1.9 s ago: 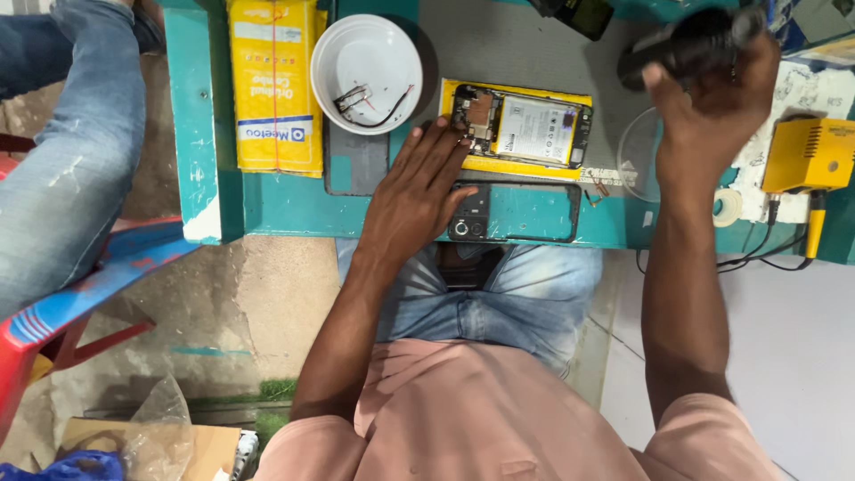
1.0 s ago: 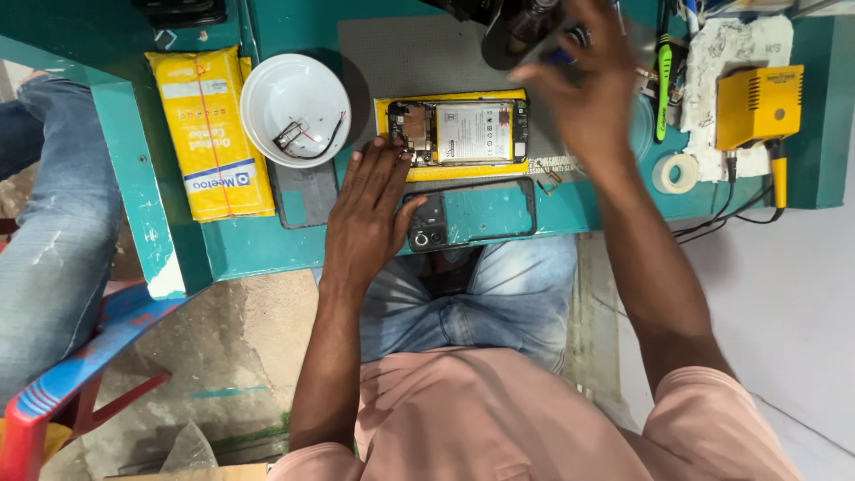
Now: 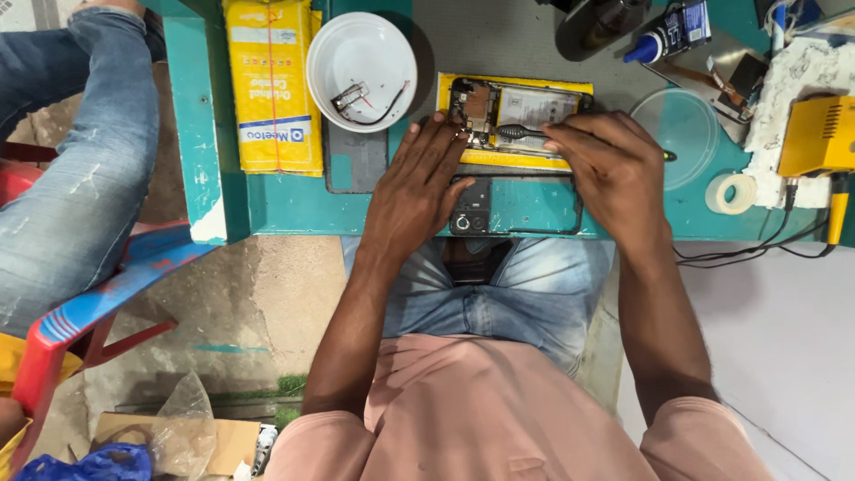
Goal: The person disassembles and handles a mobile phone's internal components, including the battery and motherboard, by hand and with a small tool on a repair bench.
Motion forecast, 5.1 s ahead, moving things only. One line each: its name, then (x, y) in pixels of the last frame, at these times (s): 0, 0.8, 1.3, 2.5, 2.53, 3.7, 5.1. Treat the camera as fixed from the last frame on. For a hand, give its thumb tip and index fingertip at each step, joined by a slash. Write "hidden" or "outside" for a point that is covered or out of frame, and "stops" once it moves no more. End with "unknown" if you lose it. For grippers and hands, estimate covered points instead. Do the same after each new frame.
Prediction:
green and black toothbrush: (581, 142) (581, 120) (581, 121) (576, 141) (579, 140) (577, 138) (592, 135)
right hand: (555, 149)/(549, 124) (538, 122)/(530, 121) (547, 124)/(534, 129) (546, 149)/(527, 142) (547, 143)/(530, 137) (552, 140)/(533, 132) (569, 137)/(553, 131)

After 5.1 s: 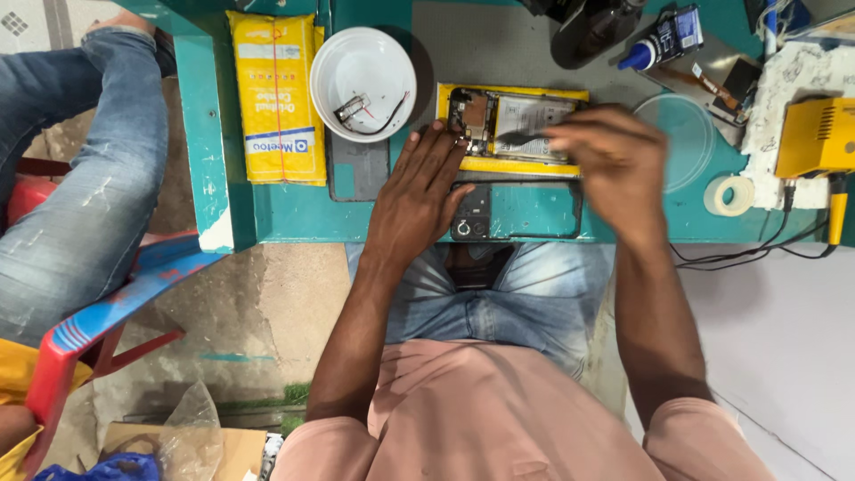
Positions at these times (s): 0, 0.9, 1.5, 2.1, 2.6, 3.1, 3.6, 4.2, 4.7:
dark bottle: (593, 29) (639, 8) (779, 9) hidden hidden hidden hidden outside outside
green and black toothbrush: (588, 136) (726, 90) stops
small orange flex cable: hidden (606, 187) (606, 187) (606, 187) (597, 178) (595, 188) (607, 186) (520, 142) (491, 152)
left hand: (472, 188)/(462, 141) (476, 193)/(465, 147) (473, 192)/(464, 146) (434, 223)/(438, 208) (444, 234)/(448, 222) (501, 236)/(508, 224) (466, 237)/(471, 227) (452, 168)/(452, 146) (464, 164)/(462, 132)
right hand: (566, 139)/(550, 134) (603, 19)/outside outside (606, 188)/(610, 173) (589, 176)/(591, 164) (585, 207)/(595, 190) (601, 196)/(605, 185) (537, 154)/(542, 143) (517, 169)/(519, 158)

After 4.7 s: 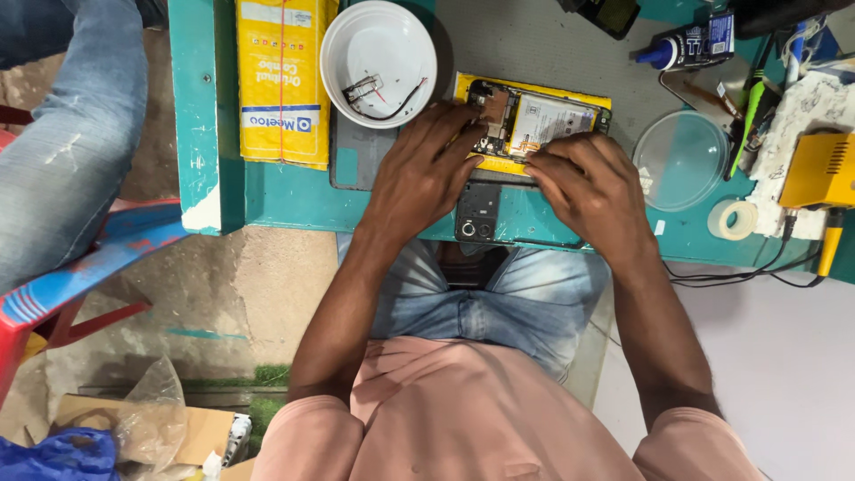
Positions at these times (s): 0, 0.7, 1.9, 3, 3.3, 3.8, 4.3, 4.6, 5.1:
black phone midframe: (522, 215) (522, 215) (522, 215) (522, 215) (522, 215) (522, 215) (530, 210) (527, 210) (558, 156)
small orange flex cable: (518, 155) (496, 149) (494, 148) (494, 149) (494, 146) (505, 145) (538, 142) stops
left hand: (477, 161)/(480, 127) (476, 164)/(478, 122) (478, 164)/(477, 122) (477, 162)/(476, 127) (476, 163)/(475, 127) (481, 168)/(481, 129) (488, 243)/(479, 183) (476, 248)/(484, 184) (497, 201)/(507, 124)
right hand: (532, 172)/(537, 162) (509, 165)/(511, 145) (509, 165)/(503, 146) (499, 155)/(503, 142) (506, 158)/(510, 146) (518, 169)/(520, 147) (566, 255)/(601, 187) (566, 254)/(599, 190) (593, 206)/(656, 134)

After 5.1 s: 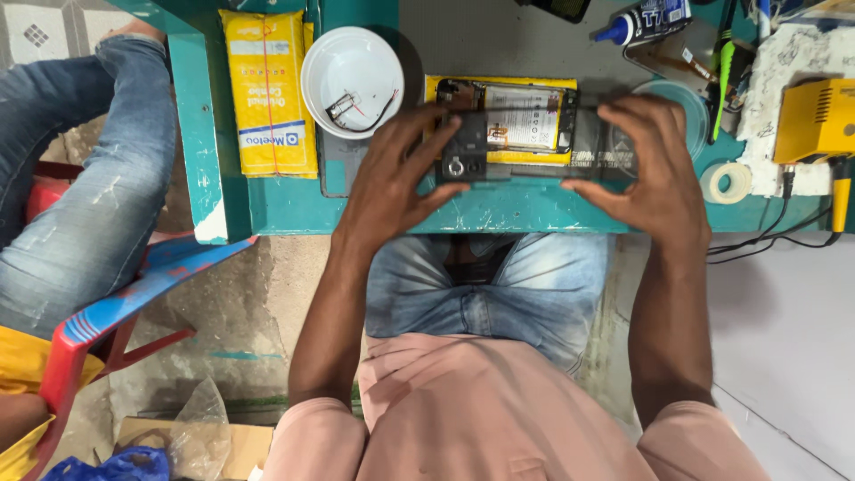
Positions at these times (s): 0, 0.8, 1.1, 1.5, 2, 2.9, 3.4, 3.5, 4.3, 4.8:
black phone midframe: (518, 146) (510, 117) stops
white plastic bowl with small parts: (351, 81) (351, 81) (351, 67) (355, 53) (359, 38) stops
left hand: (465, 196)/(454, 121) (455, 164)/(449, 70) (423, 162)/(411, 77) (356, 114)/(362, 105) (423, 147)/(430, 123) (465, 159)/(473, 151) (469, 159)/(473, 150) stops
right hand: (565, 191)/(607, 111) (550, 165)/(581, 78) (551, 166)/(582, 78) (548, 168)/(579, 77) (544, 172)/(574, 84) (524, 165)/(524, 153) (514, 172)/(519, 148) (506, 172)/(506, 141) (511, 158)/(510, 137) (518, 159)/(515, 145)

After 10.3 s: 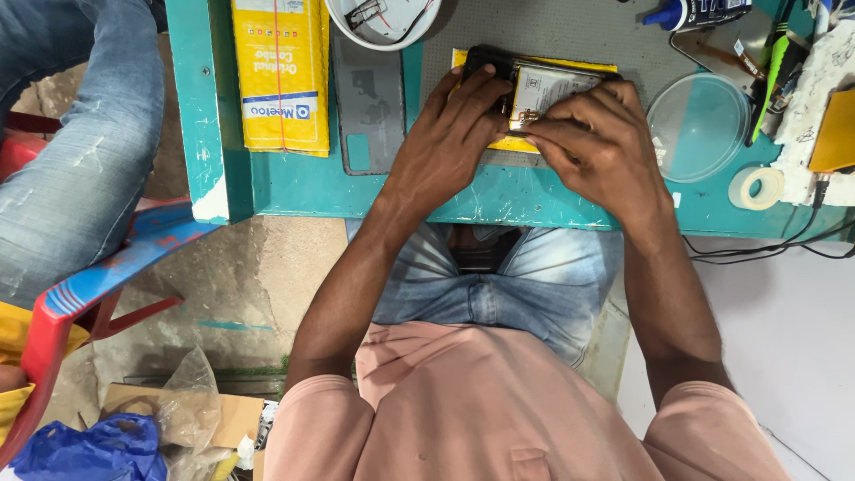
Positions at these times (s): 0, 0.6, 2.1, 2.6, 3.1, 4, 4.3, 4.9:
left hand: (504, 138)/(499, 121) (504, 135)/(497, 120) (500, 138)/(518, 112) (509, 137)/(504, 123) stops

